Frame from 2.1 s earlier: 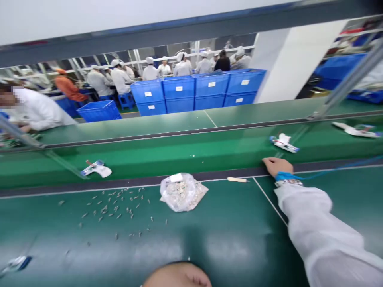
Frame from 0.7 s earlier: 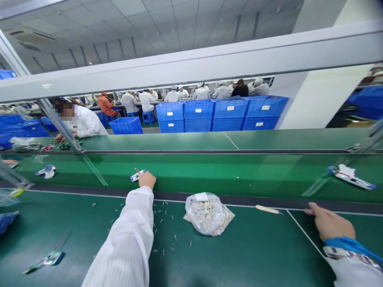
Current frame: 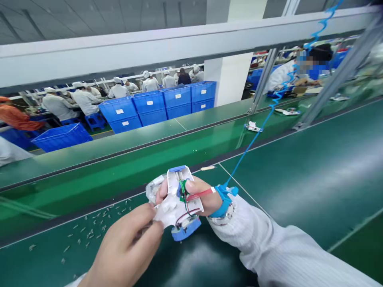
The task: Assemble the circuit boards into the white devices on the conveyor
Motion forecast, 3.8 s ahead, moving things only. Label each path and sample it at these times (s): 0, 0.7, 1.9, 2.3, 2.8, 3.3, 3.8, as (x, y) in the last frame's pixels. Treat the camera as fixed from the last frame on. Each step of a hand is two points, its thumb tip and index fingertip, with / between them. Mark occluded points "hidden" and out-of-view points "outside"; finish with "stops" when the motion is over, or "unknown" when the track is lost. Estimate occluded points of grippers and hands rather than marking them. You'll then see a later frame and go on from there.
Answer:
white and blue device shell with circuit board: (180, 204) (177, 191) (161, 201) (161, 200) (169, 199) (173, 212) (175, 216)
left hand: (153, 225)/(156, 229) (170, 212)/(161, 199) (147, 187)/(145, 184) (153, 189)/(150, 185) (164, 193)/(159, 187) (167, 200)/(163, 188) (171, 202)/(170, 190)
right hand: (184, 181)/(159, 198) (182, 190)/(174, 180) (170, 181)/(161, 182) (165, 181)/(162, 189) (173, 178)/(169, 186) (174, 189)/(180, 201) (179, 191)/(187, 204)

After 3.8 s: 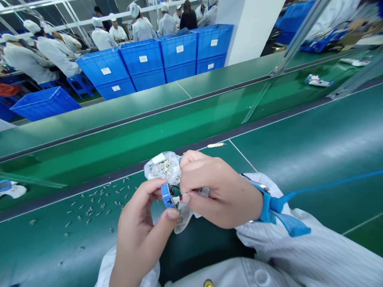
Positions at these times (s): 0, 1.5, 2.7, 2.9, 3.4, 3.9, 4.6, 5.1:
white and blue device shell with circuit board: (178, 204) (161, 203) (150, 207) (145, 207) hidden (176, 190) (192, 188) (201, 176)
left hand: (175, 199)/(172, 183) (167, 199)/(162, 188) (183, 204)/(162, 183) (177, 205)/(155, 186) (181, 214)/(161, 185) (185, 218)/(168, 185) (199, 215)/(179, 192) (194, 218)/(176, 185)
right hand: (188, 188)/(199, 208) (176, 197)/(186, 217) (168, 188)/(172, 205) (166, 189)/(157, 198) (167, 191)/(177, 209) (176, 192)/(182, 209) (185, 198)/(198, 213) (186, 195)/(199, 209)

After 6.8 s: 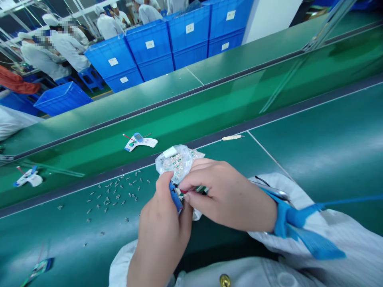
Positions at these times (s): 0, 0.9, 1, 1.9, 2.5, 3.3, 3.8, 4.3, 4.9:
white and blue device shell with circuit board: (183, 198) (212, 102) stops
white and blue device shell with circuit board: (140, 142) (151, 138) (152, 137) (167, 180) (142, 163) (176, 199) (176, 198) (174, 202) (183, 189)
left hand: (184, 195)/(173, 173) (200, 223)/(201, 196) (196, 222)/(197, 194) (164, 187)/(171, 163) (119, 184)/(103, 171) (171, 189)/(154, 173) (158, 189)/(143, 169) (156, 187)/(144, 167) (166, 189)/(155, 168)
right hand: (188, 190)/(186, 203) (157, 139)/(159, 135) (157, 138)/(159, 134) (164, 155)/(169, 156) (159, 182)/(157, 172) (165, 185)/(172, 193) (167, 186)/(163, 187) (169, 196)/(165, 200) (172, 167)/(178, 183)

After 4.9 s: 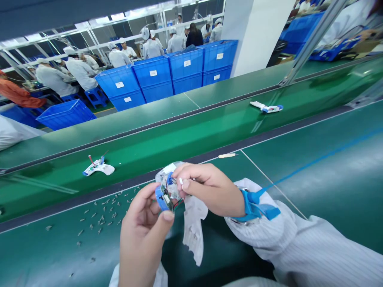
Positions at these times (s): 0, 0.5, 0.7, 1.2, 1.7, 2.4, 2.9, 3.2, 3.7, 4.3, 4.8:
white and blue device shell with circuit board: (186, 204) (187, 210) (188, 211) (186, 209) (176, 209) (180, 215) (182, 216) (182, 213) (193, 130) (199, 124) (199, 124)
white and blue device shell with circuit board: (99, 167) (99, 167) (99, 167) (99, 167) (99, 167) (99, 167) (99, 167) (99, 167) (99, 167) (143, 146) (146, 177)
left hand: (172, 203)/(161, 183) (179, 210)/(167, 187) (177, 213)/(166, 186) (180, 205)/(170, 187) (184, 212)/(160, 184) (184, 218)/(177, 191) (184, 222)/(177, 195) (181, 217)/(176, 192) (193, 220)/(191, 192) (191, 224)/(194, 201) (174, 203)/(185, 200)
right hand: (177, 182)/(182, 198) (186, 196)/(192, 211) (187, 194)/(193, 211) (189, 194)/(194, 208) (184, 197)/(182, 213) (187, 203)/(190, 222) (188, 206)/(199, 229) (184, 202)/(194, 222) (205, 115)/(202, 119) (164, 146)/(167, 143) (168, 169)/(166, 170)

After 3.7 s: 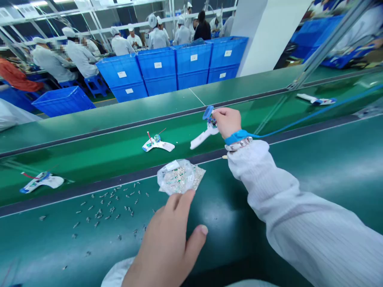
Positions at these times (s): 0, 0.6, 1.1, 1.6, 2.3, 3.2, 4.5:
white and blue device shell with circuit board: (207, 128) (215, 121) stops
white and blue device shell with circuit board: (157, 144) (158, 141) hidden (144, 181) hidden (161, 208) (176, 194)
left hand: (197, 221)/(195, 192) (194, 225)/(197, 201) (182, 205)/(192, 201) (182, 206)/(181, 216) (140, 183)/(142, 173) (143, 179)/(143, 171) (164, 180)/(162, 170)
right hand: (212, 113)/(208, 117) (167, 142)/(169, 140) (175, 167)/(172, 168) (191, 177)/(174, 160) (180, 184)/(167, 167) (174, 213)/(157, 176) (179, 187)/(178, 198)

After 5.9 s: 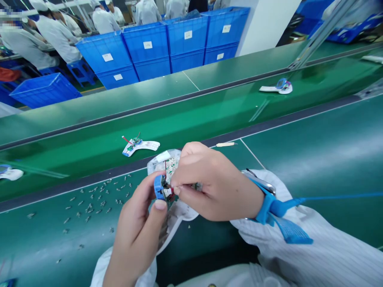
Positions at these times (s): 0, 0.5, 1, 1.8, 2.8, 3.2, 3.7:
left hand: (165, 190)/(166, 170) (170, 199)/(174, 178) (172, 204)/(171, 170) (167, 198)/(159, 166) (172, 202)/(159, 171) (172, 202)/(152, 175) (173, 203)/(153, 175)
right hand: (180, 180)/(184, 198) (185, 185)/(199, 203) (184, 188)/(200, 204) (176, 182)/(190, 197) (179, 187)/(192, 202) (177, 189)/(184, 207) (175, 190)/(184, 208)

